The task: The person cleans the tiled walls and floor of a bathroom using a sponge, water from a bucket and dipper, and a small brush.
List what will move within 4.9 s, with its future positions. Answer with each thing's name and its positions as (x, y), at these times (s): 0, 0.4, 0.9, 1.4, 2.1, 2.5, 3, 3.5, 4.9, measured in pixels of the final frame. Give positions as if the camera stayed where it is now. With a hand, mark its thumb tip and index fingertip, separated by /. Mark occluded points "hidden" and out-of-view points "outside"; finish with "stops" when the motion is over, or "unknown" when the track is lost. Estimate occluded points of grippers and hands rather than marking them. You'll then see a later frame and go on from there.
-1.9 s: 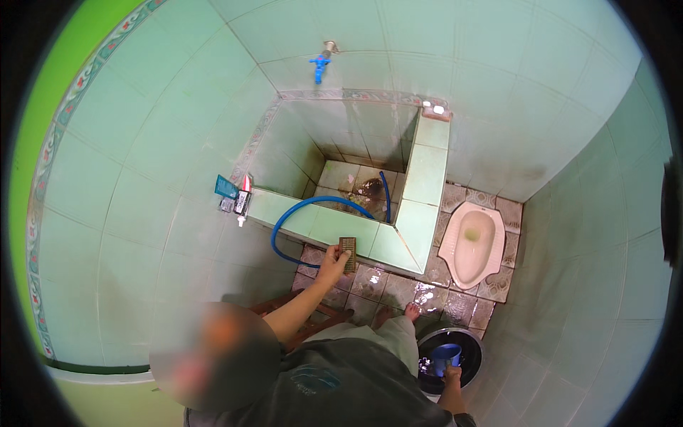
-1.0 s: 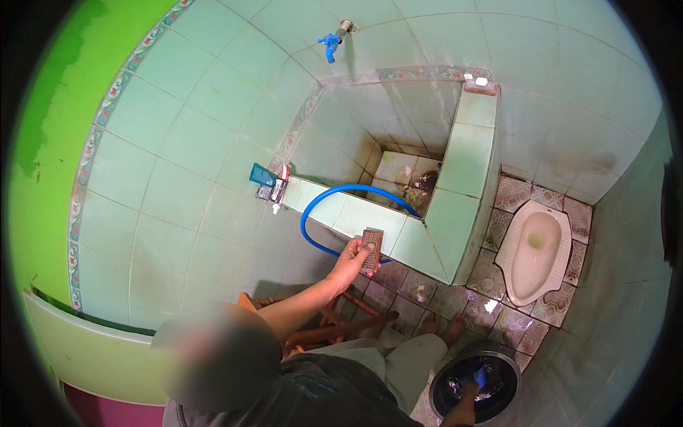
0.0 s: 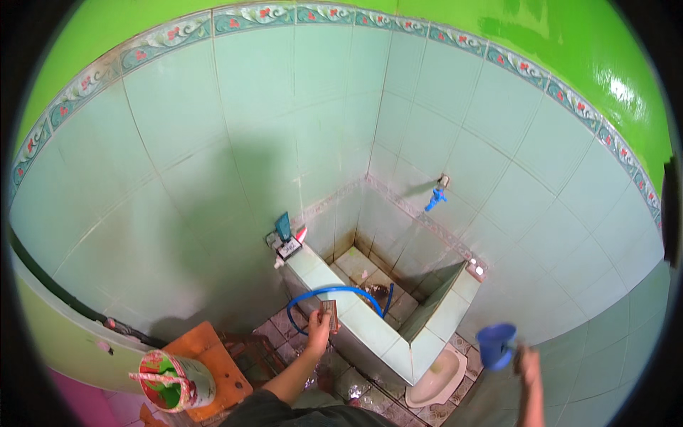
small brown scrub brush: (329, 315) (313, 298) (301, 309) (299, 325) (297, 328) (309, 316) (316, 318) (340, 325) (348, 137)
blue plastic water dipper: (497, 346) (442, 107) (417, 167) (382, 206) (469, 305) hidden hidden hidden hidden
left hand: (338, 309)/(338, 309) (311, 294)/(311, 295) (299, 303)/(299, 305) (298, 322)/(298, 325) (296, 322)/(296, 326) (310, 312)/(309, 315) (315, 311)/(314, 316) (333, 317)/(339, 321) (230, 331)/(236, 332)
right hand: (528, 351)/(523, 362) (479, 88)/(489, 98) (472, 134)/(468, 147) (412, 170)/(415, 183) (525, 306)/(516, 315) outside outside (385, 341)/(377, 338) (339, 143)/(355, 137)

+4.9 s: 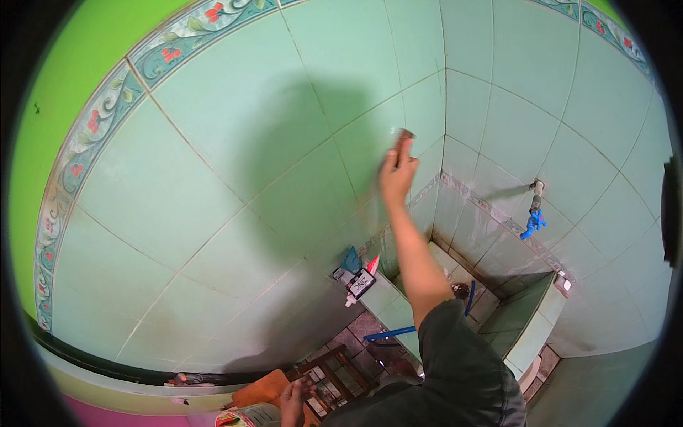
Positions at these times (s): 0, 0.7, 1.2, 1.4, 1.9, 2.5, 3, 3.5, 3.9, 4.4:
small brown scrub brush: (403, 144) (423, 168) (385, 140) (448, 107) (433, 81) (449, 109) (447, 104) (399, 214) (353, 380) (378, 407)
left hand: (298, 383)/(305, 380) (304, 373)/(310, 370) (308, 367)/(315, 366) (314, 360)/(320, 361) (309, 356)/(314, 357) (320, 345)/(323, 346) (317, 355)/(322, 355) (326, 365)/(332, 363) (331, 374)/(349, 378) (379, 401)/(387, 399)
right hand: (394, 155)/(413, 142) (407, 177)/(421, 160) (387, 153)/(400, 132) (437, 107)/(450, 98) (432, 98)/(443, 81) (443, 115)/(453, 98) (435, 112)/(447, 97) (405, 220)/(392, 217) (366, 378)/(351, 382) (420, 423)/(410, 419)

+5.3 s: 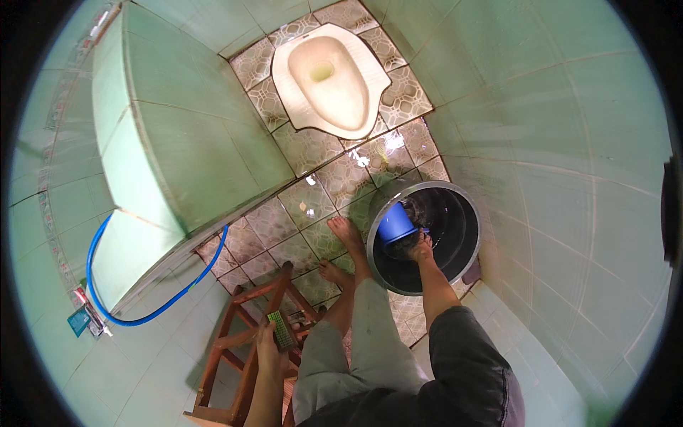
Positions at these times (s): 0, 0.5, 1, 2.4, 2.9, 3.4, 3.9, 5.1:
small brown scrub brush: (282, 330) (295, 317) (289, 316) (236, 332) (171, 333) (81, 232) (75, 168) (125, 181)
blue plastic water dipper: (397, 224) (396, 226) (423, 212) (444, 118) (469, 39) hidden hidden (447, 237)
left hand: (270, 323)/(278, 316) (288, 310)/(293, 305) (284, 308)/(287, 303) (222, 323)/(232, 313) (151, 322)/(165, 308) (63, 228)/(78, 215) (64, 164)/(71, 158) (99, 176)/(123, 172)
right hand: (402, 248)/(421, 230) (408, 239)/(417, 230) (425, 232)/(436, 218) (445, 132)/(442, 132) (465, 65)/(464, 66) outside unknown

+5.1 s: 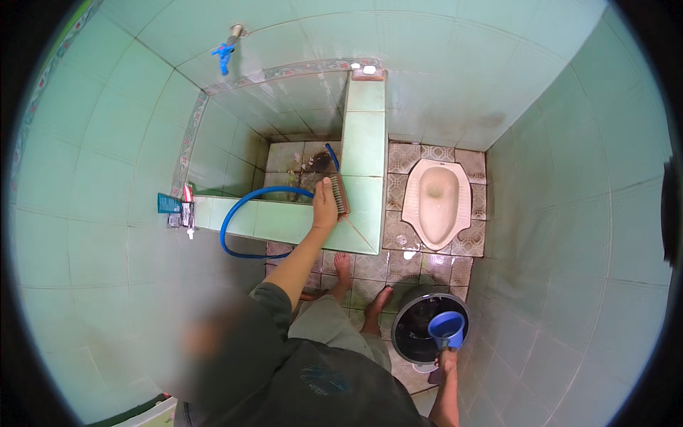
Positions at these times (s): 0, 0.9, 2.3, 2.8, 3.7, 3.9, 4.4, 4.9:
small brown scrub brush: (338, 195) (335, 194) (229, 225) (222, 228) (221, 228) (218, 227) (219, 224) (225, 244)
blue plastic water dipper: (447, 329) (421, 314) (154, 152) (66, 105) (107, 63) (94, 53) (174, 133) (72, 139)
left hand: (327, 179)/(335, 187) (327, 178)/(332, 182) (216, 216)/(226, 215) (209, 220)/(219, 217) (208, 222)/(218, 220) (206, 221)/(216, 219) (205, 217)/(216, 215) (211, 238)/(222, 235)
right hand: (445, 343)/(443, 345) (417, 329)/(419, 323) (157, 106)/(158, 116) (61, 66)/(65, 65) (102, 36)/(105, 36) (89, 23)/(93, 23) (165, 95)/(168, 96) (61, 110)/(63, 111)

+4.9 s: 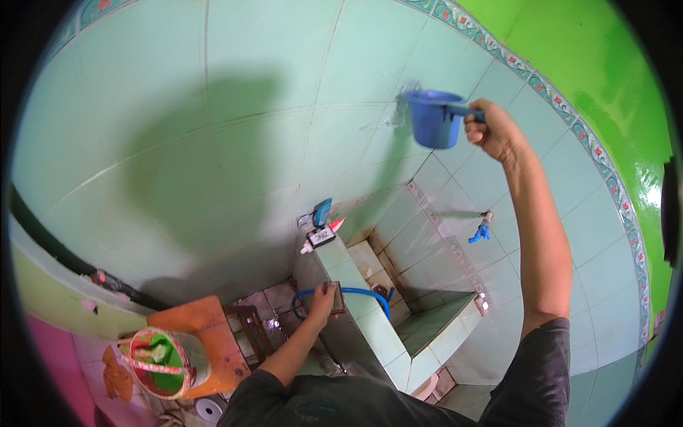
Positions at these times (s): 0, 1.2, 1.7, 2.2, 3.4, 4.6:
small brown scrub brush: (334, 298) (300, 366) (289, 383) hidden hidden hidden
blue plastic water dipper: (435, 118) (342, 393) (287, 419) (263, 418) hidden hidden
left hand: (333, 282)/(337, 290) (299, 355)/(300, 359) (288, 370)/(292, 372) (259, 378)/(261, 371) (301, 388)/(303, 378) (224, 373)/(224, 360)
right hand: (473, 106)/(475, 114) (374, 401)/(374, 383) (313, 422)/(314, 406) (286, 416)/(286, 408) (370, 416)/(367, 418) (336, 380)/(342, 375)

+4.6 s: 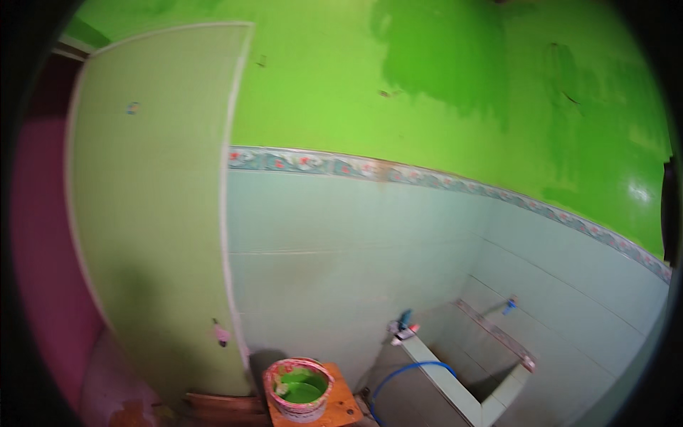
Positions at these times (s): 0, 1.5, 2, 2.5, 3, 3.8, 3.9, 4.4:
small brown scrub brush: hidden (362, 416) (419, 349) (418, 349) (410, 344) (416, 353) (416, 353) hidden
left hand: (335, 416)/(332, 410) outside/(343, 418) outside outside outside outside outside outside
right hand: outside (372, 422)/(363, 409) (423, 355)/(425, 345) (422, 356)/(421, 345) (407, 350)/(411, 342) (335, 387)/(323, 396) stops

